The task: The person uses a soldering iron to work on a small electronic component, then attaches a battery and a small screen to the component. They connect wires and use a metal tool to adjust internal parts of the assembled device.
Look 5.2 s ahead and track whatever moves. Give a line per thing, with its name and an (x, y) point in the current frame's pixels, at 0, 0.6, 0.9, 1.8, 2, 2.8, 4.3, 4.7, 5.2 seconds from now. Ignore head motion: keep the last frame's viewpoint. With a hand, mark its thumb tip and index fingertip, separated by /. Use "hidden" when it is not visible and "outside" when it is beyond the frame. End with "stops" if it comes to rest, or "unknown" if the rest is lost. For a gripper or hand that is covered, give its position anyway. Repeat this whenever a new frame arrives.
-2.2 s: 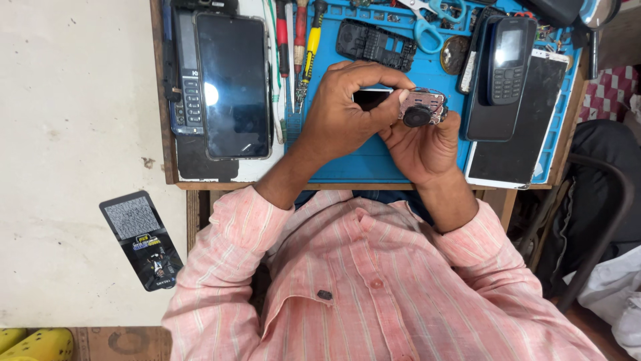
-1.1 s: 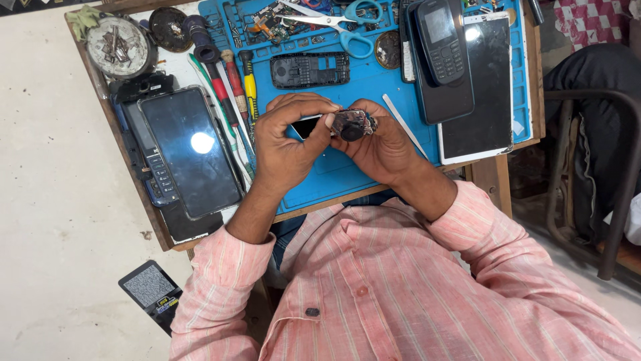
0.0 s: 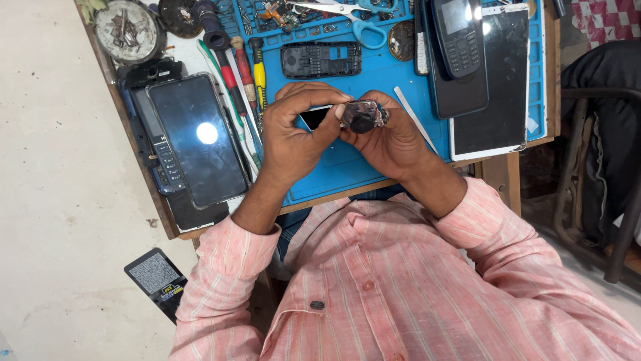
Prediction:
phone circuit board with small screen: (342, 115) (340, 116) (340, 116) (340, 119) (340, 119) (343, 121) (343, 131) (341, 123) (326, 136)
small black phone battery: hidden hidden hidden hidden hidden hidden (357, 137) (397, 145) (361, 150)
left hand: (342, 110)/(343, 101) (342, 110)/(343, 100) (342, 111)/(343, 101) (339, 116)/(340, 106) (340, 115)/(341, 105) (346, 120)/(345, 101) (343, 148)/(359, 138) (346, 148)/(355, 130) (334, 163)/(340, 134)
right hand: (382, 108)/(363, 112) (383, 108)/(361, 111) (383, 109)/(361, 111) (383, 112)/(367, 113) (384, 112)/(367, 113) (392, 112)/(371, 114) (363, 158)/(374, 112) (406, 141)/(402, 121) (367, 142)/(369, 117)

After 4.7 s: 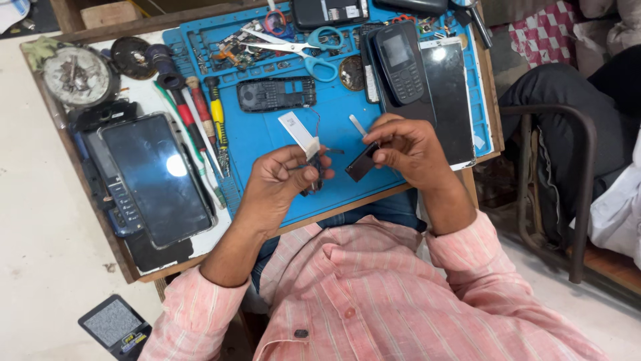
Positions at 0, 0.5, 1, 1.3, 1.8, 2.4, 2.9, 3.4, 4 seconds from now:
phone circuit board with small screen: (309, 148) (296, 162) (274, 177) (261, 175) (253, 169) (267, 156) (270, 169) (262, 170) (264, 167)
small black phone battery: (363, 162) (331, 171) (339, 171) stops
black plastic phone housing: (276, 93) (276, 93) (276, 93) (281, 95) (289, 131) stops
left hand: (316, 170)/(322, 153) (306, 186)/(309, 159) (292, 207)/(289, 174) (264, 202)/(280, 162) (255, 196)/(265, 145) (296, 177)/(268, 147) (288, 184)/(269, 175) stops
right hand: (370, 158)/(364, 141) (335, 163)/(333, 140) (346, 110)/(350, 80) (303, 119)/(293, 76) (312, 170)/(302, 132) (333, 147)/(328, 134) (286, 123)/(273, 118) (270, 120)/(260, 112) (268, 122)/(256, 120)

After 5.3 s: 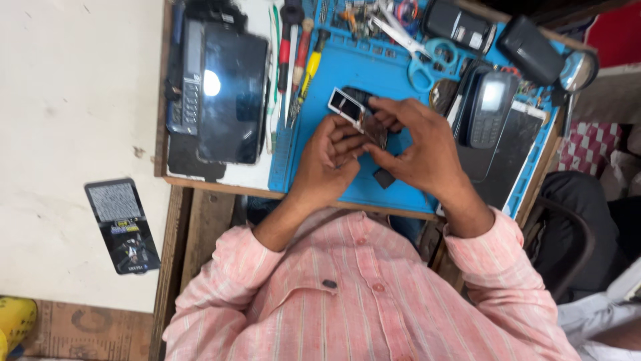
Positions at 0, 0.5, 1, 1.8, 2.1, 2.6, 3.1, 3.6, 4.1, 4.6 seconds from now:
phone circuit board with small screen: (360, 117) (381, 99) (395, 94) (387, 111) (386, 109) (385, 115) (379, 117) (384, 116) (383, 122) (384, 129)
black plastic phone housing: (367, 104) (367, 104) (372, 110) (379, 119) (376, 118) (370, 114) (370, 114) (370, 114) (378, 116) (380, 123)
left hand: (355, 158)/(357, 122) (346, 134)/(339, 113) (371, 129)/(362, 106) (364, 110)/(360, 101) (356, 107)/(353, 98) (281, 153)/(260, 124) (271, 167)/(234, 119) (332, 150)/(315, 109) (353, 127)/(352, 117) (353, 120)/(351, 112)
right hand: (368, 151)/(372, 103) (393, 122)/(394, 103) (406, 104)/(406, 96) (405, 114)/(408, 112) (401, 118)/(406, 115) (399, 128)/(404, 115) (387, 136)/(400, 114) (390, 136)/(402, 114) (385, 146)/(403, 124) (387, 147)/(373, 97)

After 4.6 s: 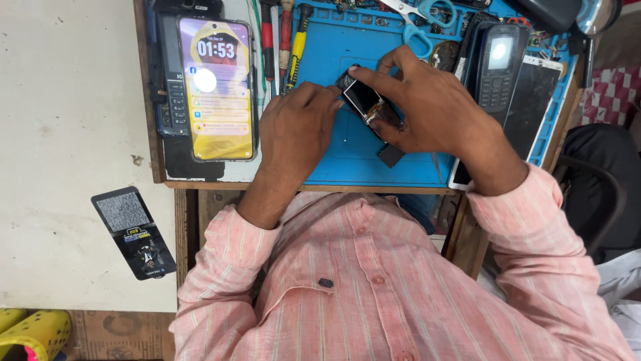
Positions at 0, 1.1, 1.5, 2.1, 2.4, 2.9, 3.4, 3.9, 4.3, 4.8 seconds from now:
phone circuit board with small screen: (374, 108) (377, 117) (380, 115) (379, 122) (377, 120) (380, 120) (358, 124) stops
black plastic phone housing: (369, 102) (373, 103) (371, 101) (372, 108) (369, 108) (377, 104) (363, 111) (365, 120) stops
left hand: (339, 102)/(337, 93) (359, 82)/(349, 79) (341, 83)/(351, 63) (357, 98)/(351, 78) (367, 111)/(346, 84) (411, 148)/(349, 63) (348, 140)/(351, 63) (354, 152)/(356, 95) (356, 152)/(345, 87) (358, 153)/(348, 88)
right hand: (379, 127)/(358, 74) (359, 130)/(374, 86) (359, 119)/(374, 84) (366, 86)/(375, 83) (368, 75)/(367, 68) (390, 75)/(378, 64) (390, 95)/(385, 84) (388, 118)/(390, 94) (384, 118)/(388, 95) (384, 117)/(381, 104)

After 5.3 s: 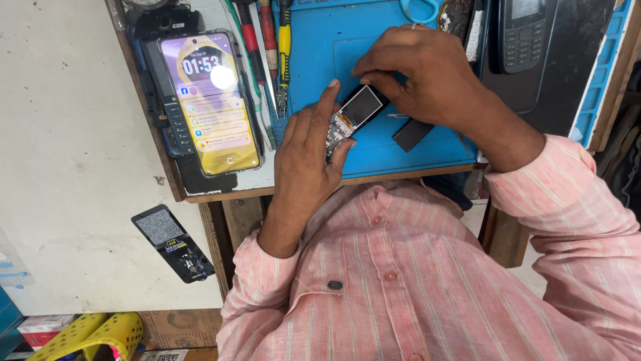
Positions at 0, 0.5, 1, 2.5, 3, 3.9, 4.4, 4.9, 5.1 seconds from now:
phone circuit board with small screen: (349, 118) (348, 118) (354, 118) (354, 120) (379, 111) stops
black plastic phone housing: (359, 109) (357, 110) (362, 108) (373, 101) (389, 99) stops
left hand: (355, 142)/(334, 82) (354, 141)/(335, 84) (352, 142)/(352, 91) (360, 146)/(360, 101) (380, 91)/(380, 79) (378, 92)/(377, 86) stops
right hand: (365, 82)/(362, 70) (370, 79)/(371, 70) (379, 85)/(379, 80) (387, 81)/(386, 77) (395, 74)/(394, 75) (413, 87)/(408, 82) (396, 120)/(403, 85) stops

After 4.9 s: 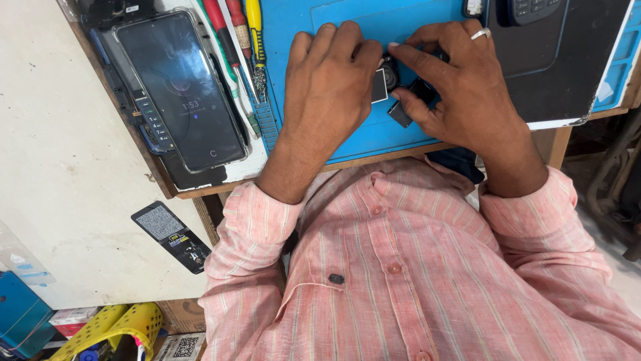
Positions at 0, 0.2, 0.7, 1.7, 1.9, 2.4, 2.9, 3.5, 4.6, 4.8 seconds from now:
phone circuit board with small screen: (378, 88) (378, 91) (379, 92) (378, 94) (378, 95) (371, 95) (351, 94) (348, 95) (349, 92) (353, 88)
black plastic phone housing: (389, 75) (389, 76) (389, 75) (390, 74) (390, 74) (387, 73) (370, 72) (367, 71) (369, 68) (367, 65)
left hand: (368, 61)/(370, 55) (369, 63)/(371, 59) (368, 66)/(369, 63) (368, 71)/(375, 54) (371, 73)/(376, 55) (370, 71)/(377, 53) (365, 116)/(359, 68) (352, 124)/(350, 73) stops
right hand: (393, 97)/(397, 56) (397, 98)/(396, 56) (397, 97)/(396, 56) (395, 97)/(398, 53) (394, 98)/(398, 54) (395, 97)/(398, 53) (398, 99)/(402, 54) (401, 93)/(398, 87) (391, 104)/(392, 66) (395, 92)/(390, 58)

